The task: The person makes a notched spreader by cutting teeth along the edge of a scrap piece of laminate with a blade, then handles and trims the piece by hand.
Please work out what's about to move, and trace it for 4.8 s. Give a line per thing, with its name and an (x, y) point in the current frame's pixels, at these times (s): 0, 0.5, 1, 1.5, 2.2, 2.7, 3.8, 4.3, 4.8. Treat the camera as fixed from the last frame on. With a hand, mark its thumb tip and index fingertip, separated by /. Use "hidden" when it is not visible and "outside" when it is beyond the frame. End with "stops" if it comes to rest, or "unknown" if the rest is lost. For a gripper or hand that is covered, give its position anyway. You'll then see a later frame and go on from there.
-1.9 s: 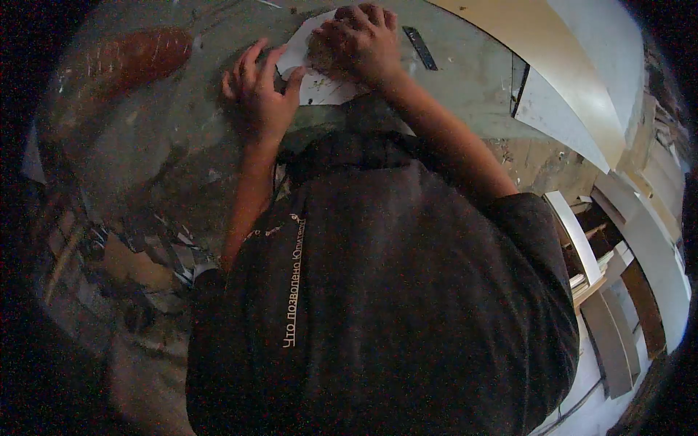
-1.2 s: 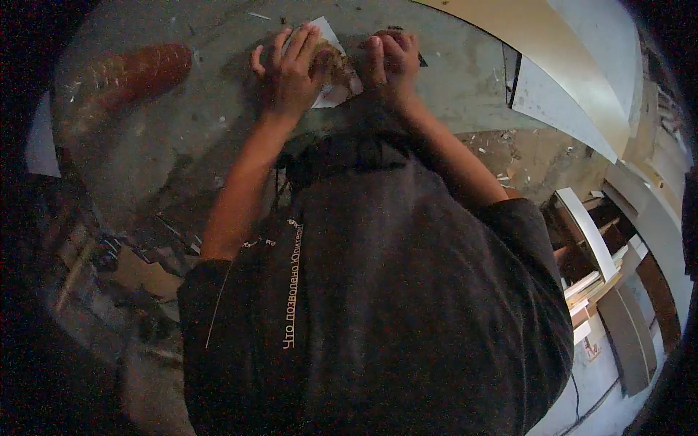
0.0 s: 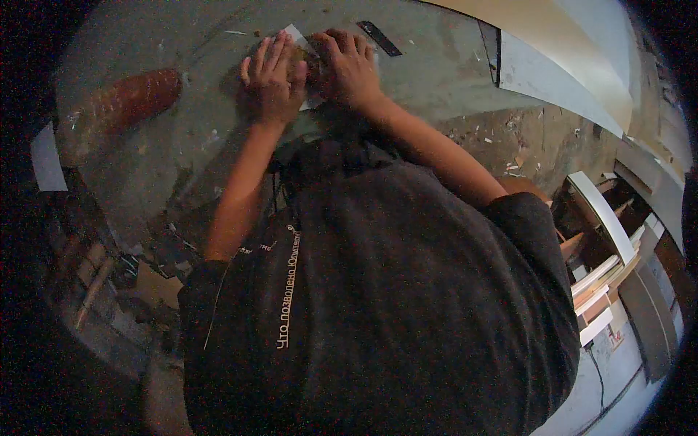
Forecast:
left hand: (305, 62)/(291, 37) (315, 59)/(289, 29) (316, 83)/(289, 49) (323, 85)/(293, 45) (325, 80)/(290, 45) (310, 68)/(276, 36) (307, 91)/(283, 68) (284, 55)/(285, 52) (276, 53)/(276, 52)

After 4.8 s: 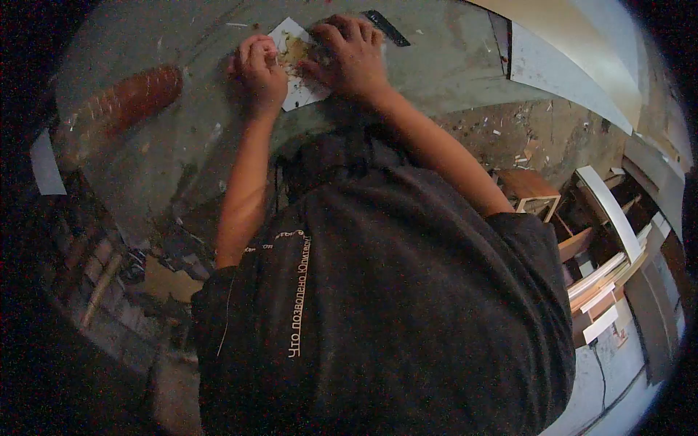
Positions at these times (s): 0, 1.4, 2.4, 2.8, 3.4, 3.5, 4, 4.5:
left hand: (275, 48)/(275, 46) (286, 61)/(260, 26) (278, 55)/(270, 36) (295, 62)/(293, 51) (285, 56)/(287, 46) (282, 55)/(284, 46) (298, 69)/(294, 59) (298, 67)/(289, 69)
right hand: (306, 63)/(315, 30) (305, 79)/(294, 48) (299, 85)/(290, 59) (327, 60)/(327, 42) (314, 65)/(325, 37) (313, 63)/(323, 34) (312, 66)/(318, 38) (330, 70)/(322, 63)

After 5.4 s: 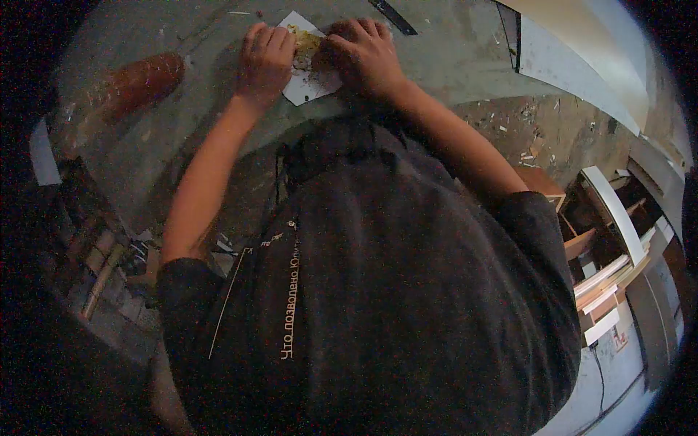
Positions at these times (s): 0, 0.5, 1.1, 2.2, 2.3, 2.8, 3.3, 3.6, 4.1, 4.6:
white laminate scrap with yellow glue stains: (306, 59) (310, 58) (307, 58) (312, 58) (312, 56) (310, 91) (298, 183) (318, 185) (302, 179) (320, 184)
dark snap-off knife blade: (394, 16) (394, 16) (394, 16) (362, 24) (350, 25) (328, 10) (357, 76) (356, 116) (337, 122) (342, 125)
left hand: (288, 46)/(289, 43) (287, 50)/(285, 40) (273, 44)/(269, 33) (312, 45)/(271, 28) (304, 41)/(269, 28) (265, 41)/(267, 28) (226, 227)/(305, 84) (241, 225)/(300, 108) (228, 212)/(313, 91) (250, 197)/(308, 107)
right hand: (338, 56)/(329, 42) (309, 43)/(306, 28) (298, 49)/(292, 36) (350, 17)/(356, 12) (335, 4)/(335, 9) (307, 1)/(308, 5) (327, 88)/(321, 54) (341, 107)/(333, 94) (328, 124)/(319, 112) (332, 130)/(328, 118)

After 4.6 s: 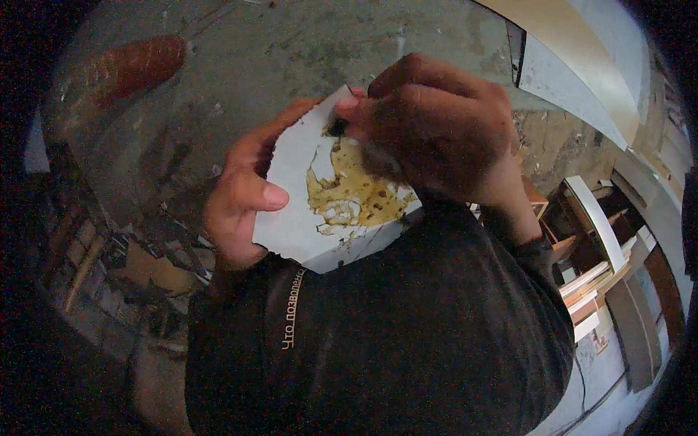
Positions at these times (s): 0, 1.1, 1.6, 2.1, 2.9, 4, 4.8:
white laminate scrap with yellow glue stains: (334, 185) (334, 192) (345, 203) (354, 197) (372, 216) (372, 209) (381, 202)
dark snap-off knife blade: (369, 131) (379, 114) (385, 133) (374, 156) hidden hidden (415, 166)
left hand: (263, 195)/(322, 107) (259, 158)/(307, 110) (266, 181)/(333, 123) (295, 154)/(344, 118) (305, 146)/(326, 119) (318, 125)/(357, 113) (354, 169)/(353, 73)
right hand: (355, 134)/(355, 123) (362, 124)/(379, 103) (389, 142)/(430, 122) (402, 169)/(402, 146) (417, 184)/(403, 161) (404, 183)/(386, 170) (411, 202)/(412, 170)

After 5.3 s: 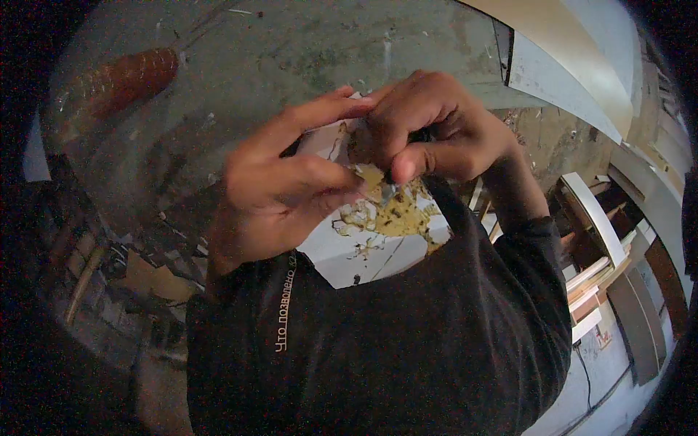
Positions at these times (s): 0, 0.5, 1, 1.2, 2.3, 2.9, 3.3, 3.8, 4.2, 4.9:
white laminate scrap with yellow glue stains: (364, 198) (364, 198) (359, 206) (346, 208) (367, 280) (364, 264) (360, 258) (357, 261) (361, 265) (365, 275)
dark snap-off knife blade: (401, 161) (422, 146) (399, 172) (456, 155) (460, 232) (438, 228) (429, 230) (418, 227) (419, 240) (435, 239)
left hand: (355, 190)/(352, 182) (331, 186)/(325, 178) (341, 175)/(338, 170) (310, 166)/(313, 170) (299, 284)/(373, 152) (308, 262)/(365, 150) (307, 253)/(361, 146) (300, 258)/(360, 148) (310, 267)/(368, 150) (319, 287)/(357, 159)
right hand: (394, 187)/(394, 174) (418, 150)/(428, 149) (371, 173)/(392, 167) (417, 162)/(447, 159) (437, 233)/(453, 222) (426, 233)/(437, 227) (416, 240)/(421, 234) (409, 236)/(404, 229) (418, 259)/(415, 239) (428, 244)/(447, 236)

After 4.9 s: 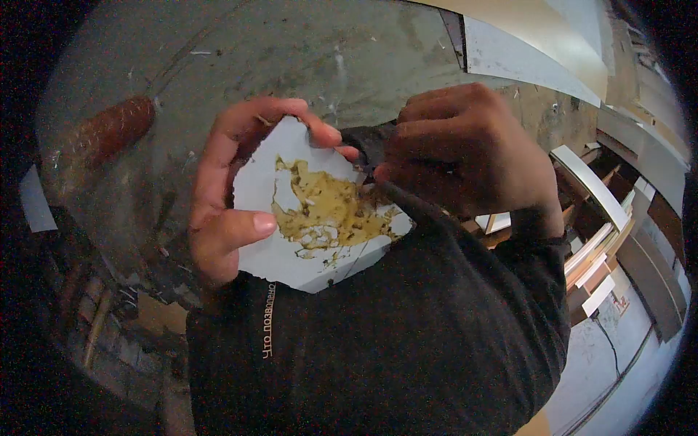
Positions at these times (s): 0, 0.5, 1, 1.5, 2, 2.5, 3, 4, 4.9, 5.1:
white laminate scrap with yellow glue stains: (316, 208) (306, 206) (301, 220) (303, 207) (318, 220) (328, 218) (329, 241) (328, 231) (331, 212) (333, 215)
dark snap-off knife blade: (398, 172) (371, 177) (364, 200) (391, 194) (392, 183) (381, 178) (382, 186) (384, 202) (401, 194) (408, 132)
left hand: (262, 220)/(296, 95) (242, 216)/(286, 100) (233, 235)/(285, 107) (286, 218)/(303, 134) (288, 222)/(304, 147) (294, 203)/(303, 136) (295, 213)/(294, 151) (321, 237)/(349, 202) (335, 249)/(344, 195) (339, 253)/(344, 167)
right hand: (391, 179)/(411, 167) (389, 196)/(371, 179) (379, 224)/(384, 201) (389, 222)/(396, 196) (382, 190)/(405, 179) (387, 201)/(397, 185) (368, 211)/(372, 196) (382, 227)/(392, 208) (402, 194)/(414, 191) (398, 128)/(411, 143)

